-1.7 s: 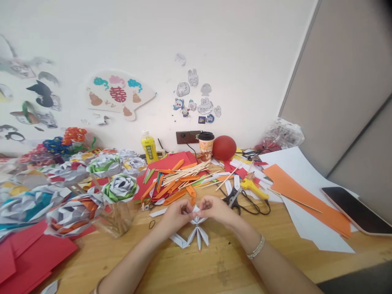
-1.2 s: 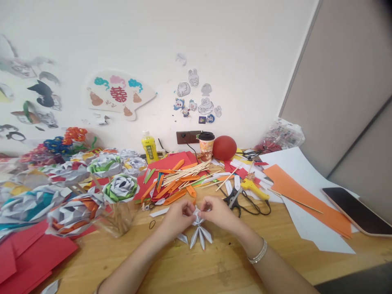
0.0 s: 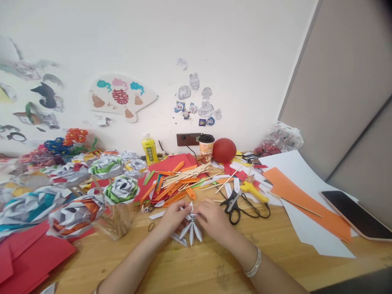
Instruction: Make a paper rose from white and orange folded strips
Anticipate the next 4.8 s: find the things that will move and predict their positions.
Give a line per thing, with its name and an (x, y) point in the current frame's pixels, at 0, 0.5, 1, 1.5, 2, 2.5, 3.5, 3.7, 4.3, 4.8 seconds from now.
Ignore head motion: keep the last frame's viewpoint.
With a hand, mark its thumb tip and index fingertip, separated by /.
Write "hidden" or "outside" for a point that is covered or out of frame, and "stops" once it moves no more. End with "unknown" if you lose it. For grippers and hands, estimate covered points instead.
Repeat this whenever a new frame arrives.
white folded paper flower: (192, 223) (191, 223) (191, 222) (192, 218) (191, 223) (189, 223) (197, 208) (198, 206) (198, 207) (197, 222)
left hand: (195, 205)/(190, 212) (195, 206)/(191, 214) (193, 205)/(189, 212) (191, 203)/(188, 210) (194, 207)/(190, 213) (192, 208)/(191, 213) (196, 210)/(199, 203) (197, 208)/(200, 200) (195, 209)/(199, 204) (198, 214)/(196, 213)
right hand: (195, 214)/(193, 218) (194, 217)/(192, 222) (193, 217)/(190, 222) (196, 213)/(189, 209) (197, 216)/(190, 216) (193, 219)/(191, 222) (200, 204)/(199, 202) (201, 204)/(199, 199) (202, 203)/(200, 201) (197, 212)/(199, 211)

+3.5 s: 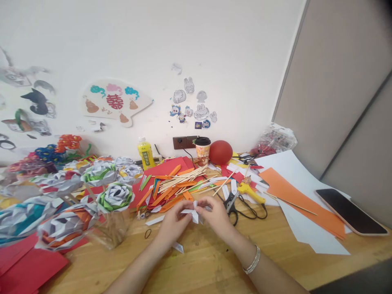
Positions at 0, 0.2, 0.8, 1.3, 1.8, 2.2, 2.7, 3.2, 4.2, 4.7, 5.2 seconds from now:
white folded paper flower: (194, 212) (195, 210) (195, 211) (194, 227) (193, 228) (192, 227) (191, 226) (189, 229) (194, 213) stops
left hand: (193, 214)/(196, 208) (194, 212)/(197, 204) (192, 214)/(195, 208) (195, 218)/(193, 218) (193, 220)/(189, 222) (191, 222)/(191, 226) (192, 213)/(192, 218) (192, 213)/(188, 221) (192, 212)/(194, 209) (195, 212)/(196, 209) (193, 216)/(195, 215)
right hand: (197, 208)/(196, 206) (198, 208)/(195, 203) (199, 207)/(197, 205) (194, 216)/(196, 215) (195, 223)/(194, 218) (195, 222)/(193, 220) (193, 223)/(190, 223) (193, 225)/(182, 224) (196, 210)/(195, 204) (197, 209)/(196, 204) (196, 212)/(196, 210)

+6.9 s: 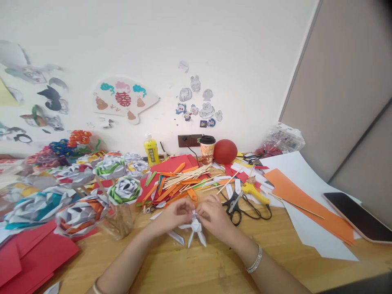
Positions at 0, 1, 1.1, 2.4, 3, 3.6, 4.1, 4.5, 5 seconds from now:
white folded paper flower: (196, 225) (191, 225) (192, 226) (198, 210) (197, 210) (198, 211) (198, 212) (199, 217) (197, 226)
left hand: (194, 219)/(195, 214) (197, 210)/(188, 221) (197, 210)/(188, 220) (197, 206)/(196, 207) (194, 206)/(195, 204) (196, 209)/(197, 206) (196, 210)/(197, 207) (198, 211)/(196, 209) (201, 216)/(194, 211)
right hand: (197, 216)/(199, 219) (195, 218)/(191, 225) (196, 218)/(190, 222) (201, 205)/(201, 202) (200, 207)/(201, 204) (200, 207)/(202, 205) (200, 208)/(202, 206) (199, 209)/(203, 207) (198, 213)/(201, 212)

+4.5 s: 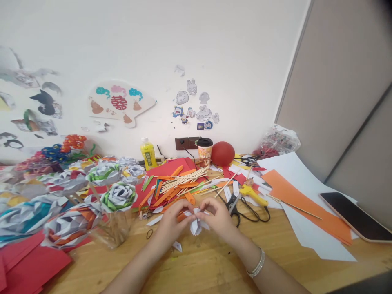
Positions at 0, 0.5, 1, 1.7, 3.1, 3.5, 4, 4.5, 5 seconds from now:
white folded paper flower: (197, 221) (195, 231) (193, 232) (193, 229) (190, 228) (188, 230) (186, 230) (186, 221) (193, 214)
left hand: (195, 216)/(193, 213) (199, 220)/(192, 216) (197, 220)/(190, 217) (193, 219)/(186, 219) (192, 211)/(188, 219) (192, 209)/(187, 218) (192, 208)/(187, 219) (187, 202)/(183, 213) (190, 206)/(192, 199)
right hand: (197, 214)/(201, 211) (196, 218)/(198, 216) (195, 218)/(197, 215) (196, 217)/(197, 219) (194, 221)/(191, 224) (192, 222)/(185, 222) (188, 228)/(183, 228) (201, 220)/(189, 217) (197, 211)/(196, 208)

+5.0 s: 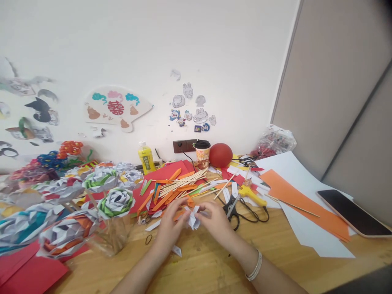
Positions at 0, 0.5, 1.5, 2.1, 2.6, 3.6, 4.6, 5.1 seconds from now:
white folded paper flower: (192, 217) (194, 214) (195, 219) (194, 234) (195, 237) (191, 234) (188, 226) (191, 224)
left hand: (189, 210)/(191, 202) (192, 217)/(195, 210) (192, 218)/(192, 220) (195, 224)/(193, 228) (196, 228)/(193, 229) (195, 217)/(189, 221) (189, 208)/(183, 214) (188, 206)/(185, 212)
right hand: (196, 214)/(195, 211) (198, 212)/(194, 208) (195, 218)/(198, 217) (193, 227)/(197, 224) (195, 232)/(197, 226) (194, 224)/(188, 226) (197, 227)/(187, 217) (192, 238)/(189, 214)

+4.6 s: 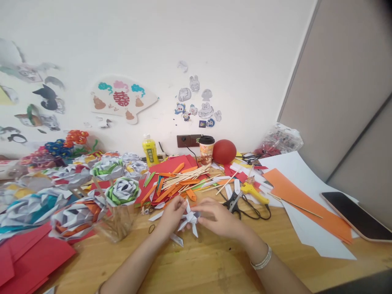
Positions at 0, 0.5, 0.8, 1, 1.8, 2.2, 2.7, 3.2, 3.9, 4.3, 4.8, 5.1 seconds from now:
white folded paper flower: (190, 218) (193, 217) (194, 216) (193, 215) (200, 208) (200, 207) (201, 205) (199, 213) (198, 224) (196, 227) (194, 227) (193, 223)
left hand: (192, 201)/(186, 207) (192, 199)/(188, 205) (192, 199)/(189, 205) (192, 199)/(188, 205) (195, 207)/(195, 207) (196, 211)/(200, 204) (195, 218)/(201, 202) (196, 211)/(198, 213) (198, 214)/(197, 216) (196, 216)/(194, 219) (196, 211)/(191, 216) (192, 210)/(189, 213)
right hand: (199, 220)/(190, 210) (195, 230)/(192, 207) (197, 220)/(195, 203) (195, 231)/(194, 198) (203, 203)/(201, 199) (202, 205)/(201, 200) (206, 203)/(201, 199) (200, 208)/(201, 206) (199, 214)/(199, 210) (198, 217)/(200, 217) (197, 215)/(194, 215) (193, 213)/(189, 216)

